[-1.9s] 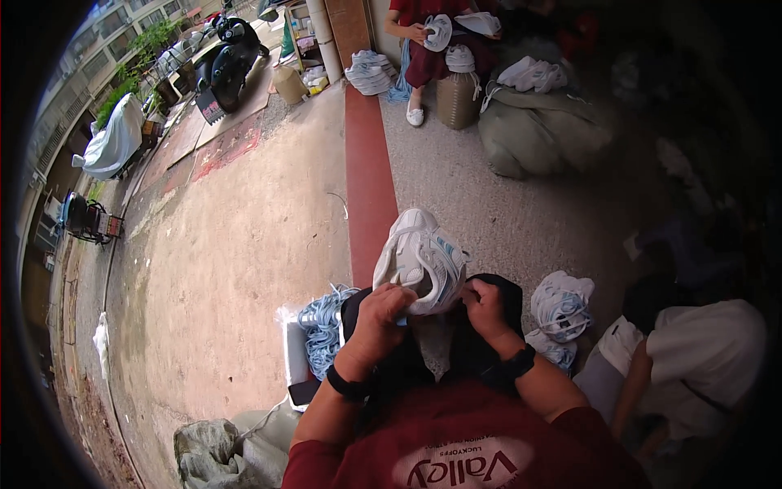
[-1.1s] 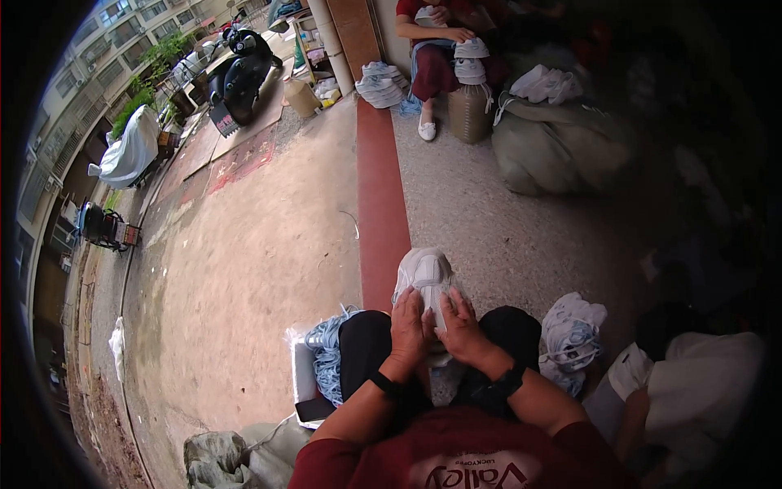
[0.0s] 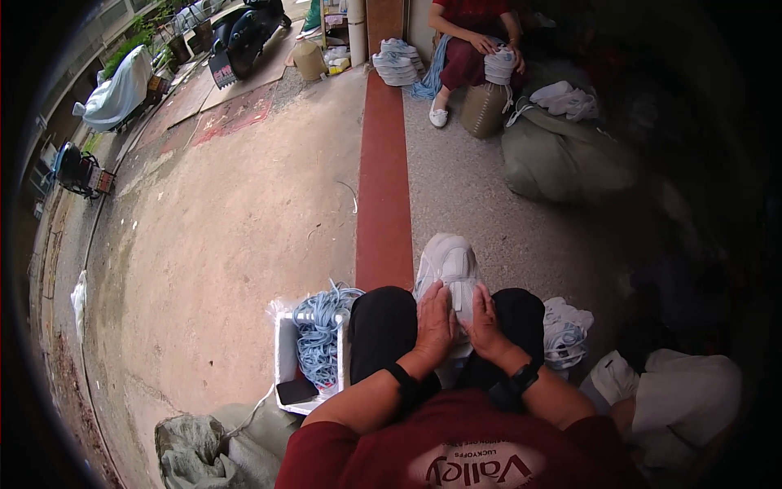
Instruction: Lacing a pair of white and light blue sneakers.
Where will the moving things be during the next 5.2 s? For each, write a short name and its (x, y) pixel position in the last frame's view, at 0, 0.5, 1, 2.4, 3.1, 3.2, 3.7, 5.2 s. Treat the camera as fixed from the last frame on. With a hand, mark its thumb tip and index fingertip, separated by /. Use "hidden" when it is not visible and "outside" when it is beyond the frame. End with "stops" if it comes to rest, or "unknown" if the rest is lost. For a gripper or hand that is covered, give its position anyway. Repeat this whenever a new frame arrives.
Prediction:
white and light blue sneaker upper: (447, 279) (456, 297) stops
light blue shoelace: hidden hidden hidden (445, 367) (391, 344) (413, 341) (451, 291) (447, 283)
left hand: (450, 312)/(445, 287) (361, 305)/(363, 296) (341, 346)/(340, 334) (433, 367)/(433, 364) (311, 335)/(303, 327) (379, 325)/(372, 309) (443, 295)/(442, 297) (437, 284)/(434, 284)
right hand: (462, 322)/(477, 286) (501, 307)/(509, 280) (513, 316)/(519, 296) (459, 371)/(442, 361) (469, 343)/(467, 344) (456, 342)/(455, 343) (462, 288)/(467, 292) (457, 288)/(460, 281)

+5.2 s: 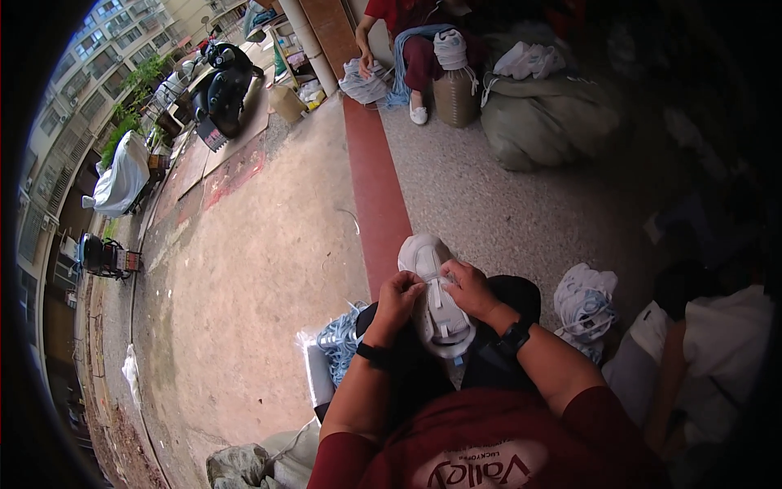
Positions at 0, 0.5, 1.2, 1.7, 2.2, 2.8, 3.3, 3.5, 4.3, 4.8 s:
light blue shoelace: (433, 282) (433, 279) (400, 285) (447, 279) (439, 274) (424, 283) (429, 278) (428, 279) (418, 286) (421, 286)
left hand: (423, 285)/(421, 286) (417, 291)/(412, 282) (351, 301)/(349, 294) (242, 334)/(245, 336) (230, 395)/(230, 399) (434, 306)/(439, 305) (435, 298)/(441, 288) (436, 300)/(441, 290) (447, 298)/(446, 292) (446, 302)/(446, 294)
right hand: (445, 284)/(445, 277) (451, 273)/(455, 272) (454, 277)/(457, 277) (664, 148)/(666, 147) (628, 193)/(632, 193) (449, 267)/(452, 271) (451, 268)/(456, 273) (447, 270)/(453, 271) (453, 292)/(454, 280) (462, 280)/(462, 279)

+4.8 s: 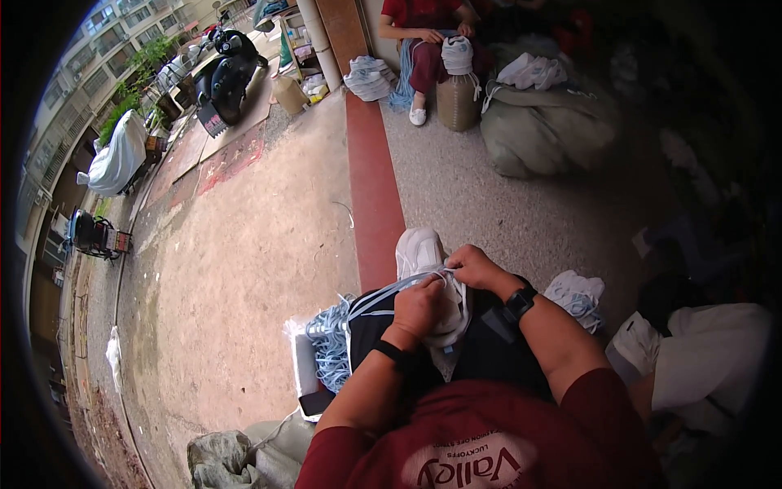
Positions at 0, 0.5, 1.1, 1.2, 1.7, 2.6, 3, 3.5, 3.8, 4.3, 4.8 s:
left hand: (441, 293)/(441, 285) (442, 279)/(437, 279) (431, 314)/(432, 304) (432, 316)/(432, 307) (368, 331)/(368, 331) (417, 283)/(416, 287) (413, 267)/(411, 269) (413, 269)/(409, 267) (416, 267)/(411, 265) (431, 287)/(422, 277) (419, 282)/(419, 275)
right hand: (456, 273)/(457, 273) (454, 274)/(452, 274) (427, 312)/(418, 305) (429, 313)/(427, 307) (431, 268)/(438, 274) (433, 282)/(432, 279) (431, 278)/(427, 265) (426, 266)/(426, 261) (428, 267)/(427, 262) (429, 277)/(429, 274) (428, 279)/(430, 272)

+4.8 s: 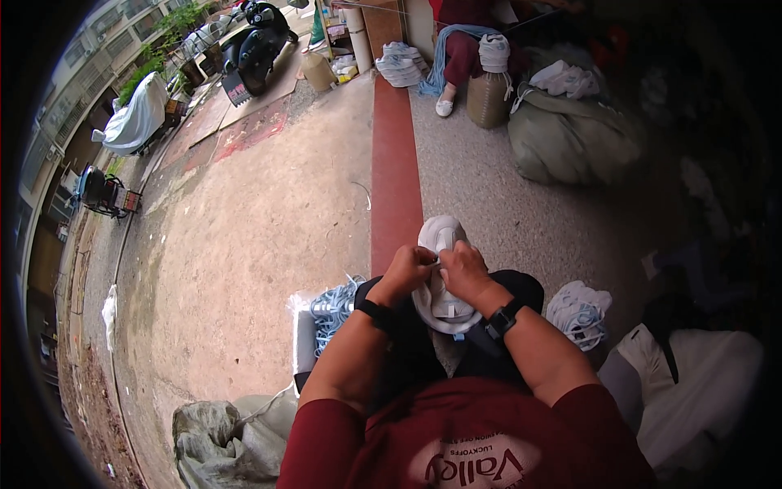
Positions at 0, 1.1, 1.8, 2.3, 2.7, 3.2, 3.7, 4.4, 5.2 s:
light blue shoelace: (436, 262) (461, 268) (449, 267) (454, 264) (452, 265) (455, 265) (471, 353) (442, 266) (438, 271)
left hand: (435, 270)/(435, 263) (459, 284)/(449, 281) (462, 310)/(466, 306) (458, 284)/(459, 281) (462, 292)/(464, 283) (466, 298)/(470, 291) (448, 298)/(446, 274) (485, 304)/(476, 305) (487, 307)/(472, 314)
right hand: (443, 268)/(446, 262) (531, 270)/(531, 286) (481, 279)/(481, 279) (469, 280)/(462, 272) (462, 294)/(457, 299) (462, 303)/(462, 312) unknown

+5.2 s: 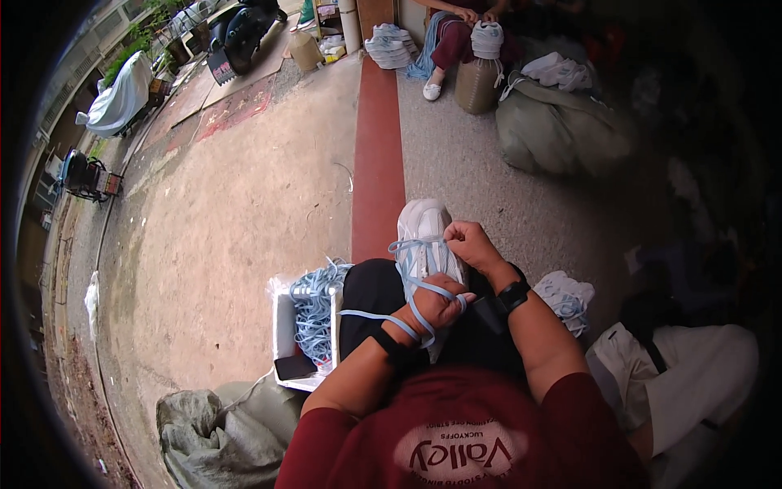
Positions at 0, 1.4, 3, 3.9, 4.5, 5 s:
light blue shoelace: (422, 258) (412, 267) (415, 263) (435, 281) (434, 266) (434, 249)
left hand: (472, 297)/(456, 303) (465, 287)/(451, 297) (468, 294)/(452, 302) (484, 362)/(470, 358) (305, 302)/(326, 329) (239, 343)/(252, 347)
right hand: (450, 243)/(448, 241) (424, 234)/(423, 233) (428, 239)/(441, 237) (445, 276)/(442, 265) (490, 250)/(490, 257) (547, 274)/(550, 278)

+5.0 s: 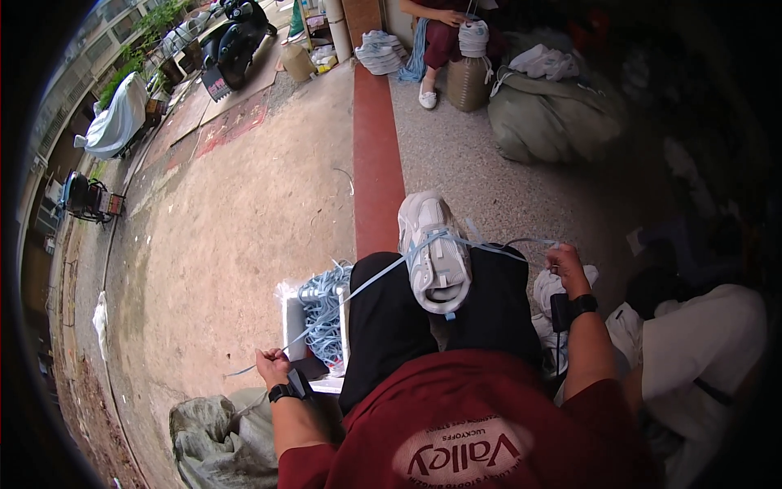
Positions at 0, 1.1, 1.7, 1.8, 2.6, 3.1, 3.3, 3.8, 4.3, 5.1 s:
light blue shoelace: (434, 237) (435, 254) (436, 239) (437, 238) (437, 235) (444, 231) (434, 238) (443, 241) (444, 235) (435, 233)
left hand: (251, 348)/(264, 351) (341, 305)/(344, 307) (413, 260)/(415, 242) (415, 256)/(415, 247) (198, 319)/(199, 319) (195, 352)/(196, 355) (290, 296)/(295, 292) (439, 277)/(439, 281) (370, 252)/(373, 250) (351, 273)/(351, 267)
right hand: (548, 257)/(552, 260) (633, 240)/(683, 68) (472, 246)/(460, 229) (471, 245)/(463, 238) (661, 170)/(661, 173) (660, 182)/(664, 190) (517, 234)/(518, 239) (475, 273)/(475, 276) (485, 236)/(489, 239) (450, 231)/(459, 235)

